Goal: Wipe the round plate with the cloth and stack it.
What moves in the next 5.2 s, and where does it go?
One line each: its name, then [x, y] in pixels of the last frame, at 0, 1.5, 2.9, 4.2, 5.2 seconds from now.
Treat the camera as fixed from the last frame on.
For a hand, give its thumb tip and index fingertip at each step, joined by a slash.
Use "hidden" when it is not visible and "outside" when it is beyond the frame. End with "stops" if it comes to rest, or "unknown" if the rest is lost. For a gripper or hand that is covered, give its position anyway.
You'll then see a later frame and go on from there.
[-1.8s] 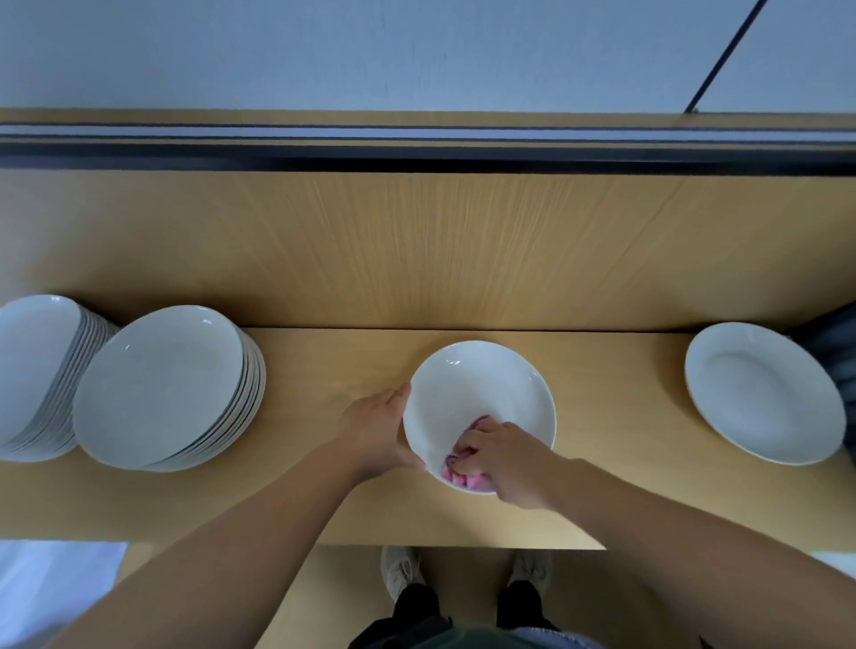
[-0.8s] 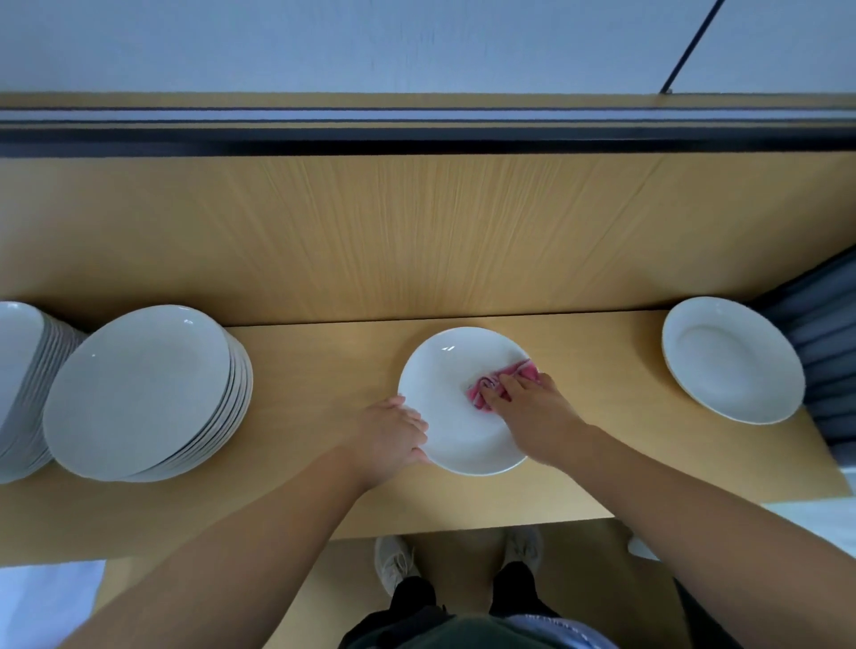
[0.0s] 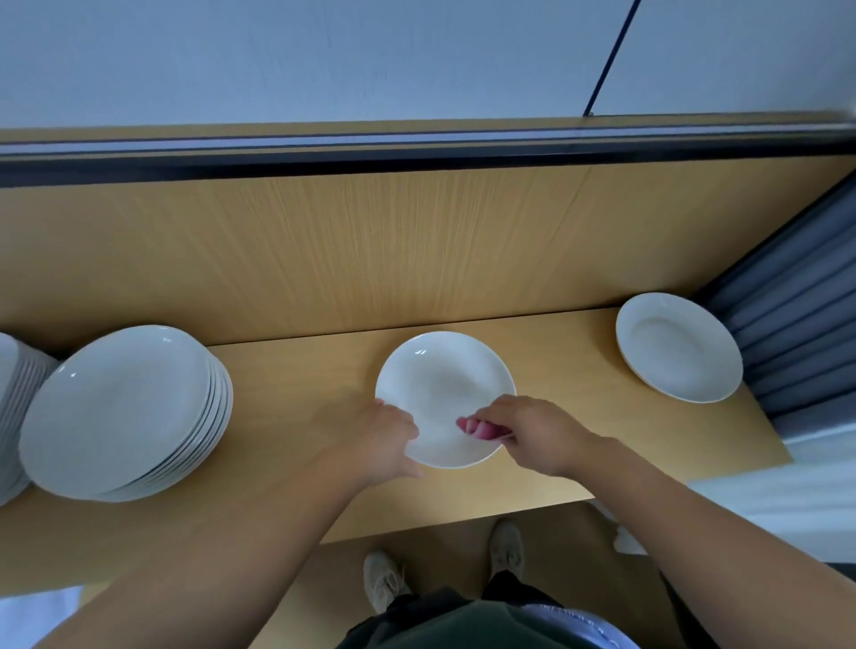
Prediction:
round white plate: [445, 399] [498, 359] [384, 409] [389, 415] [387, 400]
pink cloth: [481, 428] [543, 295] [344, 355] [414, 364] [432, 372]
left hand: [424, 463]/[406, 442] [488, 350]/[475, 340] [366, 427]/[334, 375] [375, 445]/[338, 380] [378, 427]/[340, 371]
right hand: [499, 434]/[467, 429] [555, 303]/[526, 294] [371, 351]/[328, 357] [428, 371]/[402, 357] [445, 384]/[423, 366]

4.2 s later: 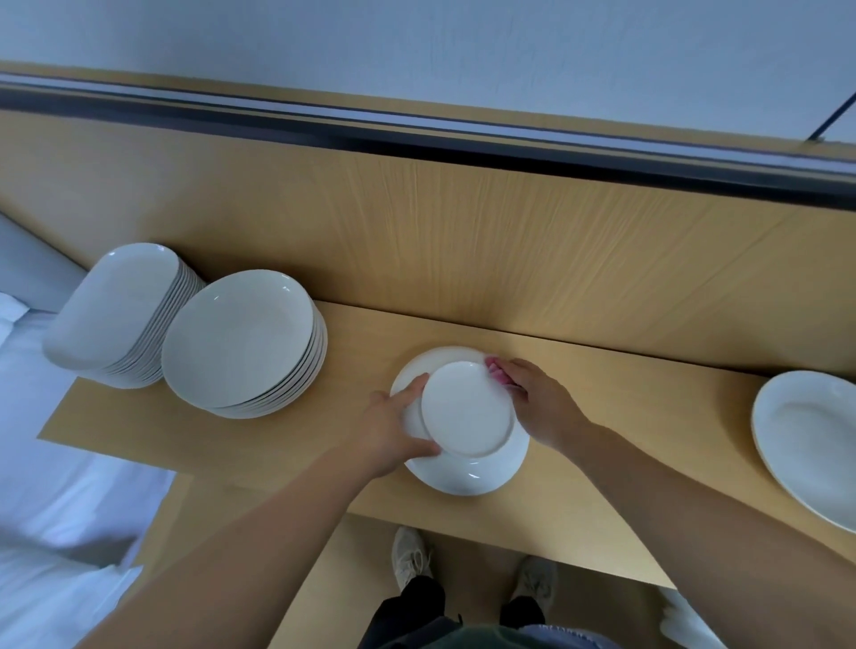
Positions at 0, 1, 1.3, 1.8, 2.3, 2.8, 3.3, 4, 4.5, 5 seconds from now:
round white plate: [461, 418] [464, 401] [461, 397] [466, 397] [468, 396] [469, 395] [467, 390] [497, 338] [380, 307] [279, 305]
pink cloth: [500, 373] [516, 387] [504, 453] [486, 362] [477, 415] [470, 362] [502, 438] [639, 366] [600, 392] [460, 367]
left hand: [440, 443]/[422, 367] [447, 426]/[426, 359] [446, 426]/[428, 357] [457, 429]/[438, 365] [452, 424]/[434, 360] [453, 424]/[437, 358] [454, 422]/[436, 356] [539, 394]/[544, 354] [419, 434]/[449, 391] [268, 460]/[292, 400]
right hand: [513, 385]/[490, 362] [527, 404]/[510, 378] [498, 470]/[492, 431] [502, 390]/[484, 361] [499, 447]/[467, 436] [499, 382]/[470, 384] [525, 442]/[494, 445] [660, 380]/[633, 368] [632, 396]/[599, 407] [495, 373]/[456, 380]

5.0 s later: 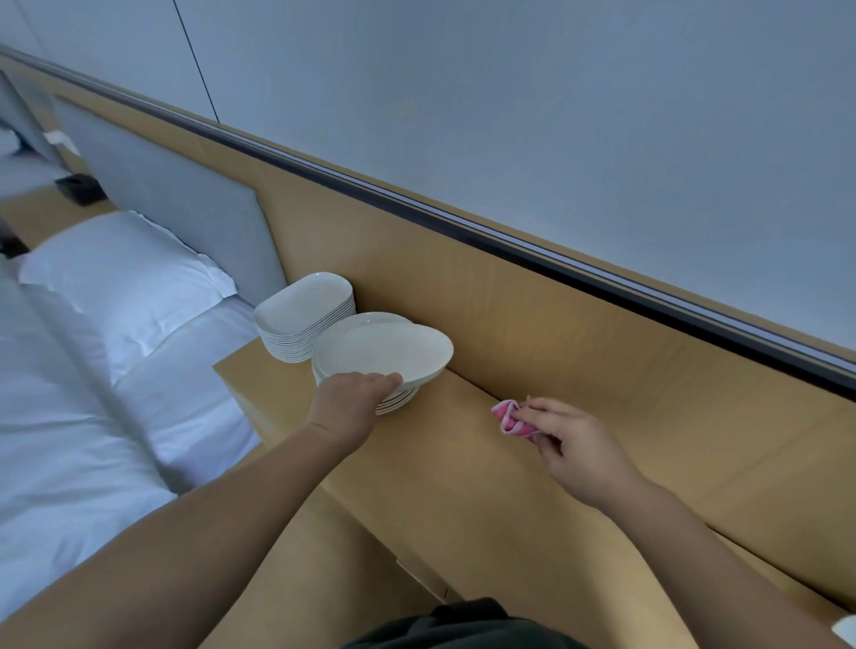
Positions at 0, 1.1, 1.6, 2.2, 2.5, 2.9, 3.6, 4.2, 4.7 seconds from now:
round white plate: [385, 356] [376, 359] [349, 356] stops
round white plate: [847, 630] [847, 630] [847, 630] [847, 630] outside outside [743, 604] [558, 492] [556, 492]
pink cloth: [515, 419] [444, 393] [609, 497] outside outside outside [809, 639] [582, 483] [552, 453]
left hand: [354, 430]/[388, 396] [374, 381]/[368, 391] [531, 434]/[525, 442] [795, 616]/[772, 610] outside/[833, 628] outside [666, 532]/[687, 515] [514, 456]/[525, 446] [506, 500]/[514, 448]
right hand: [540, 437]/[509, 425] [463, 404]/[439, 397] [624, 515]/[599, 500] outside outside outside outside/[797, 641] [605, 507]/[576, 489] [563, 472]/[547, 454]

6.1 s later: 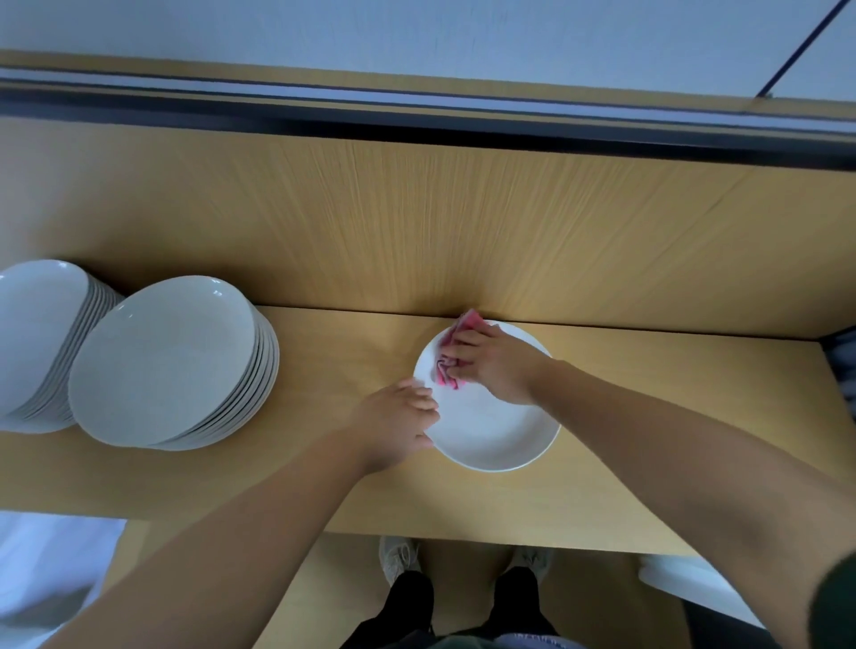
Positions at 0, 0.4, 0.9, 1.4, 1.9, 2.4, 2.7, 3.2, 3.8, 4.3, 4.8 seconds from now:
round white plate: [487, 396] [483, 395] [486, 397] [488, 401] [507, 399] [576, 407] [683, 436] [558, 432] [468, 414] [472, 419] [471, 406]
pink cloth: [456, 348] [510, 357] [472, 439] [531, 414] [590, 400] [618, 341] [646, 313] [524, 307] [445, 333] [492, 355] [468, 339]
left hand: [442, 428]/[447, 404] [436, 428]/[436, 415] [434, 434]/[421, 429] [463, 450]/[464, 424] [509, 449]/[522, 420] [519, 404]/[528, 380] [584, 358]/[568, 357] [485, 400]/[478, 335] [436, 424]/[416, 358] [442, 434]/[424, 361] [448, 429]/[425, 360]
right hand: [486, 380]/[463, 379] [517, 390]/[497, 361] [495, 473]/[478, 440] [528, 417]/[519, 411] [609, 410]/[586, 406] [643, 354]/[611, 343] [669, 330]/[635, 318] [542, 312]/[515, 306] [473, 340]/[434, 325] [500, 368]/[476, 350] [487, 347]/[457, 343]

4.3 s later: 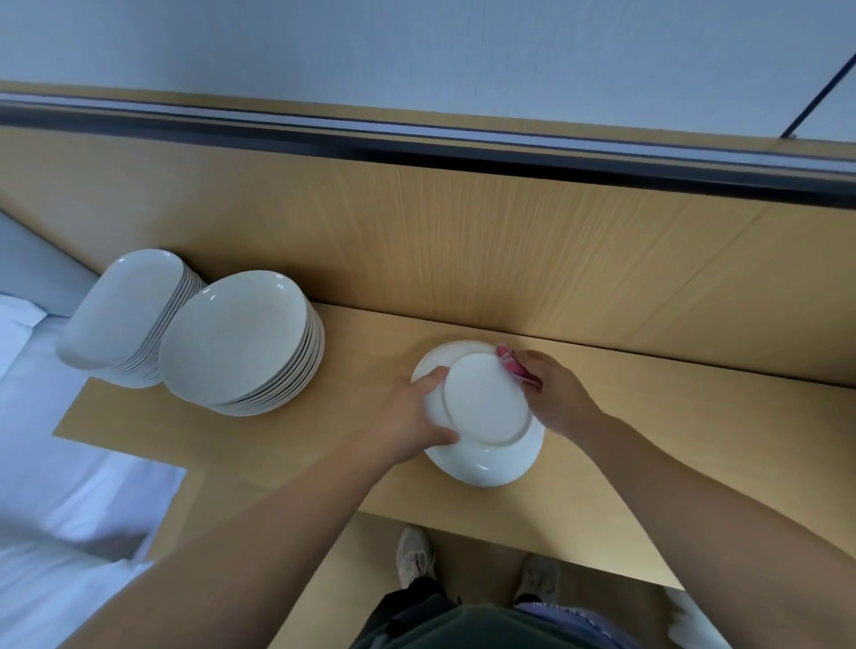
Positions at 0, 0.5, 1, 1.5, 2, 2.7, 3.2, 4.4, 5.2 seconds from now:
round white plate: [479, 412] [481, 403] [481, 383] [491, 392] [497, 393] [496, 393] [501, 394] [631, 417] [305, 364]
pink cloth: [515, 367] [493, 349] [537, 404] [550, 396] [515, 355] [503, 401] [509, 361] [649, 389] [502, 383]
left hand: [457, 430]/[448, 363] [463, 427]/[450, 363] [474, 412]/[451, 350] [474, 418]/[448, 356] [480, 417]/[457, 355] [478, 419]/[454, 356] [476, 419]/[457, 357] [555, 406]/[548, 364] [296, 443]/[321, 397]
right hand: [521, 379]/[500, 360] [510, 358]/[482, 351] [541, 423]/[523, 397] [550, 412]/[534, 383] [536, 375]/[514, 351] [525, 440]/[489, 420] [537, 376]/[508, 370] [683, 403]/[642, 390] [539, 390]/[493, 381]

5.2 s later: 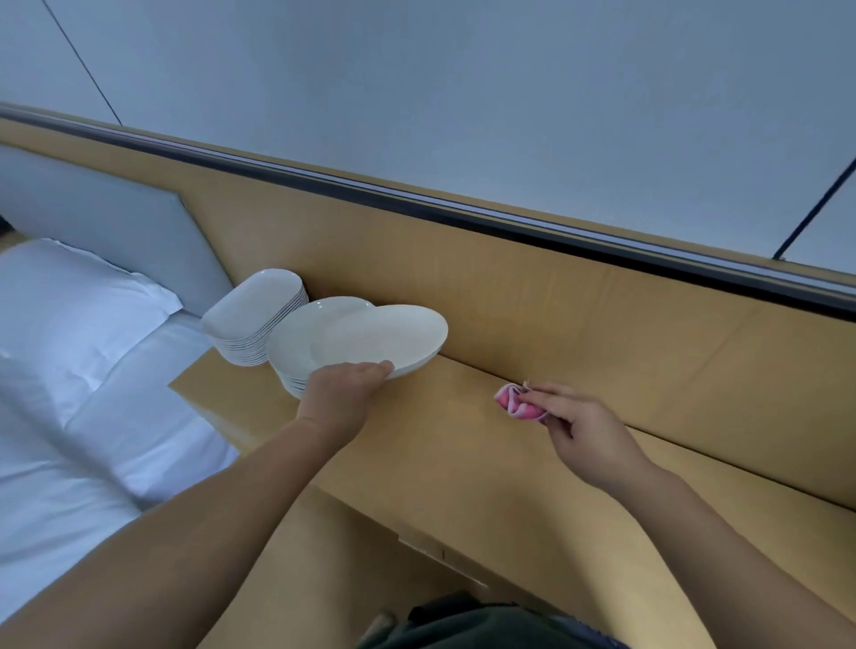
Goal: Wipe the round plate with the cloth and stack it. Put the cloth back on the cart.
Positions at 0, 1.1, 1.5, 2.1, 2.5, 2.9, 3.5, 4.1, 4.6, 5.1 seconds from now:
round white plate: [380, 341] [251, 320] [230, 323] hidden hidden hidden hidden hidden hidden hidden
pink cloth: [520, 403] [408, 384] [543, 392] hidden hidden hidden hidden hidden hidden hidden
left hand: [351, 412]/[379, 382] [341, 356]/[352, 337] [567, 417]/[614, 333] unknown
right hand: [550, 417]/[513, 398] [454, 406]/[416, 387] [639, 447]/[605, 387] unknown

